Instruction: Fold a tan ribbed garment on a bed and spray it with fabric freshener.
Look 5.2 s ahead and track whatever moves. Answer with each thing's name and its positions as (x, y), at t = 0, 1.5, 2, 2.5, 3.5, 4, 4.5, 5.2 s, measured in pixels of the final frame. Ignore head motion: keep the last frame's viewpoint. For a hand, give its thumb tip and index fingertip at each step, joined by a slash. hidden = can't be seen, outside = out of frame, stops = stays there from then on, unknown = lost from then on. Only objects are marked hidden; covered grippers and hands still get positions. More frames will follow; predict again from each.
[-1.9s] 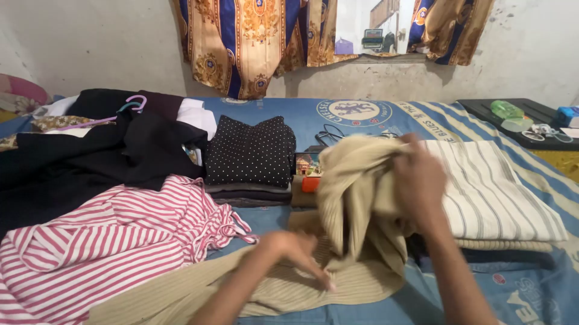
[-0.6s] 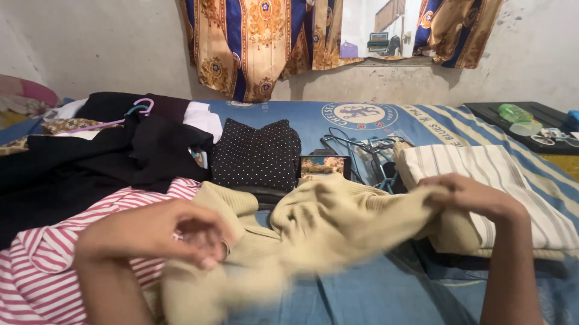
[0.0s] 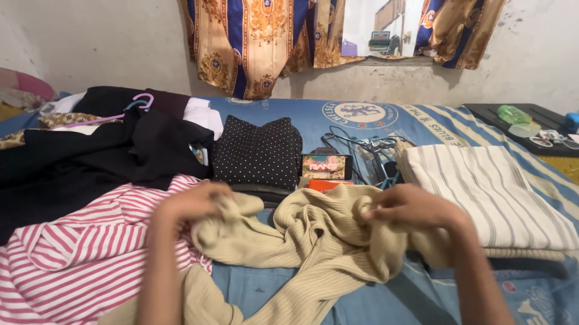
tan ribbed pants: (321, 239) (373, 217) (355, 234) (371, 266) (349, 223) (333, 229) (319, 234) (319, 248)
left hand: (222, 216)/(230, 199) (226, 196)/(235, 174) (52, 178)/(43, 180) (150, 170)/(159, 155) (100, 135)/(90, 142) unknown
right hand: (368, 219)/(369, 218) (525, 157)/(514, 157) (571, 167)/(559, 168) (532, 164)/(545, 157) (570, 157)/(560, 160) unknown

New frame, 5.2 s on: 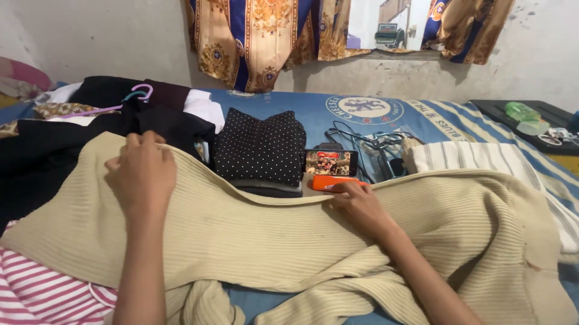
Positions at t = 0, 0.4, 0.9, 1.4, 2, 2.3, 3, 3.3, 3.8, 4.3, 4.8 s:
tan ribbed pants: (317, 244) (315, 242) (311, 244) (318, 250) (318, 246) (317, 246) (306, 248) (303, 260) (322, 239) (288, 251) (303, 244)
left hand: (166, 151)/(160, 148) (200, 194)/(192, 169) (272, 212)/(271, 206) (310, 241)/(308, 204) (311, 248)/(295, 206) (313, 248)/(298, 210) (199, 181)/(198, 177) (165, 172)/(167, 171) (167, 181)/(163, 163) (194, 175)/(187, 167) (201, 184)/(200, 187)
right hand: (335, 211)/(323, 203) (327, 210)/(317, 194) (324, 215)/(316, 197) (320, 225)/(310, 203) (320, 223)/(311, 204) (329, 211)/(325, 202) (317, 226)/(302, 207) (278, 230)/(257, 216) (258, 224)/(249, 203) (274, 210)/(279, 202) (309, 203)/(314, 197)

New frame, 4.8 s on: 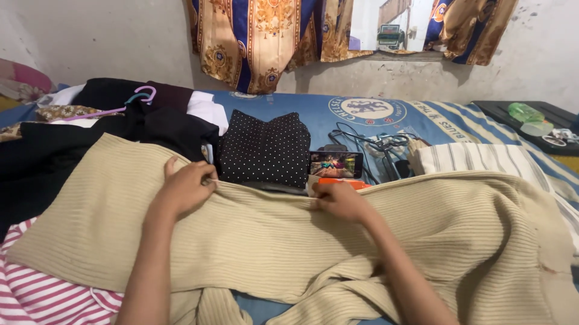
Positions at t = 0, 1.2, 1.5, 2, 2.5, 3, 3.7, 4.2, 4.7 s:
tan ribbed pants: (312, 244) (316, 244) (316, 253) (314, 236) (320, 230) (322, 238) (312, 250) stops
left hand: (211, 183)/(211, 185) (211, 176)/(214, 169) (261, 248)/(264, 245) (288, 303)/(274, 283) (238, 214)/(239, 208) (150, 240)/(156, 241) (119, 170)/(100, 163) (159, 162)/(144, 143) (169, 171)/(148, 149)
right hand: (317, 203)/(322, 197) (315, 200)/(317, 188) (301, 256)/(303, 251) (340, 275)/(339, 266) (380, 243)/(381, 244) (376, 253)/(369, 251) (328, 287)/(327, 305) (367, 198)/(368, 188) (362, 191)/(369, 181)

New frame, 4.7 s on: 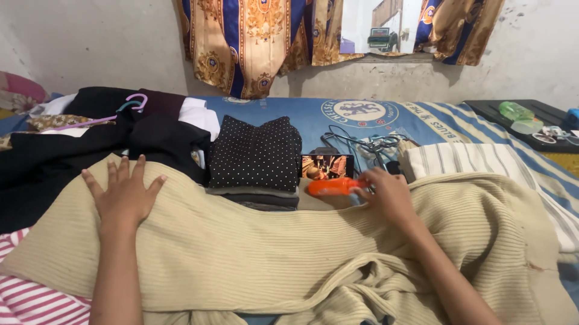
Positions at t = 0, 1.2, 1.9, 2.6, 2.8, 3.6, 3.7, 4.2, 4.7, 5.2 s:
orange spray bottle: (335, 187) (353, 211) (303, 218) (308, 229) (305, 229) (273, 209) (241, 196) (188, 182) (322, 224) (478, 213)
left hand: (162, 177)/(140, 156) (166, 178)/(144, 158) (168, 176)/(146, 156) (168, 176)/(147, 156) (166, 176)/(145, 156) (91, 160)/(98, 155) (92, 163)/(102, 162) (74, 154)/(101, 158) (169, 156)/(172, 152) (356, 291)/(368, 259)
right hand: (355, 192)/(361, 182) (339, 213)/(335, 175) (322, 214)/(318, 171) (298, 237)/(295, 208) (301, 237)/(293, 211) (278, 213)/(273, 187) (250, 206)/(243, 179) (228, 190)/(219, 163) (358, 222)/(346, 199) (466, 221)/(448, 195)

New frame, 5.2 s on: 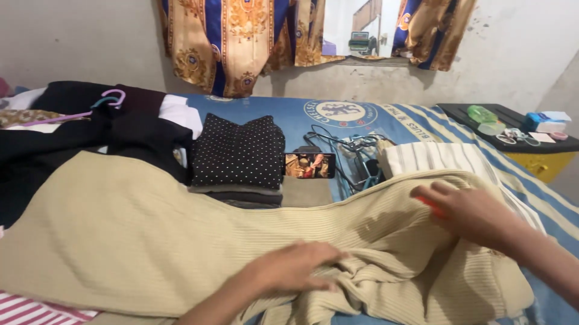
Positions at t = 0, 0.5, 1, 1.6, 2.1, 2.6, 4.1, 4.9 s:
tan ribbed pants: (289, 237) (289, 237) (289, 237) (289, 237) (289, 237) (289, 237) (288, 241) (312, 178)
orange spray bottle: (432, 205) (541, 189) (432, 206) (215, 201) (385, 202) hidden (311, 188) hidden
left hand: (331, 284)/(343, 253) (333, 291)/(349, 281) (262, 212)/(264, 208) (144, 150)/(149, 139) (123, 133)/(122, 126) (134, 159)/(127, 155) (92, 159)/(82, 155) (23, 75)/(7, 69)
right hand: (433, 216)/(416, 191) (526, 201)/(518, 175) (425, 222)/(410, 191) (196, 211)/(191, 185) (385, 217)/(365, 183) unknown

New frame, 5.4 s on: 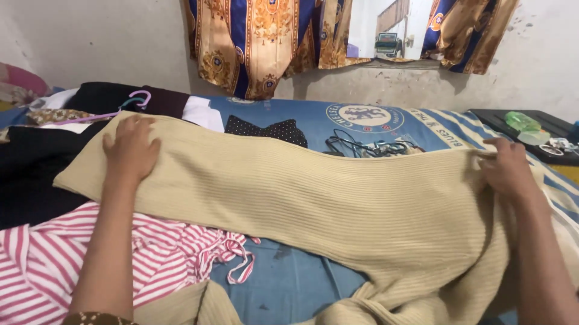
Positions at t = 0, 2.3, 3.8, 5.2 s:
tan ribbed pants: (335, 208) (315, 226) (302, 229) (313, 217)
right hand: (479, 161)/(485, 140) (338, 265)/(328, 255) (309, 228)/(317, 221) (547, 181)/(542, 178)

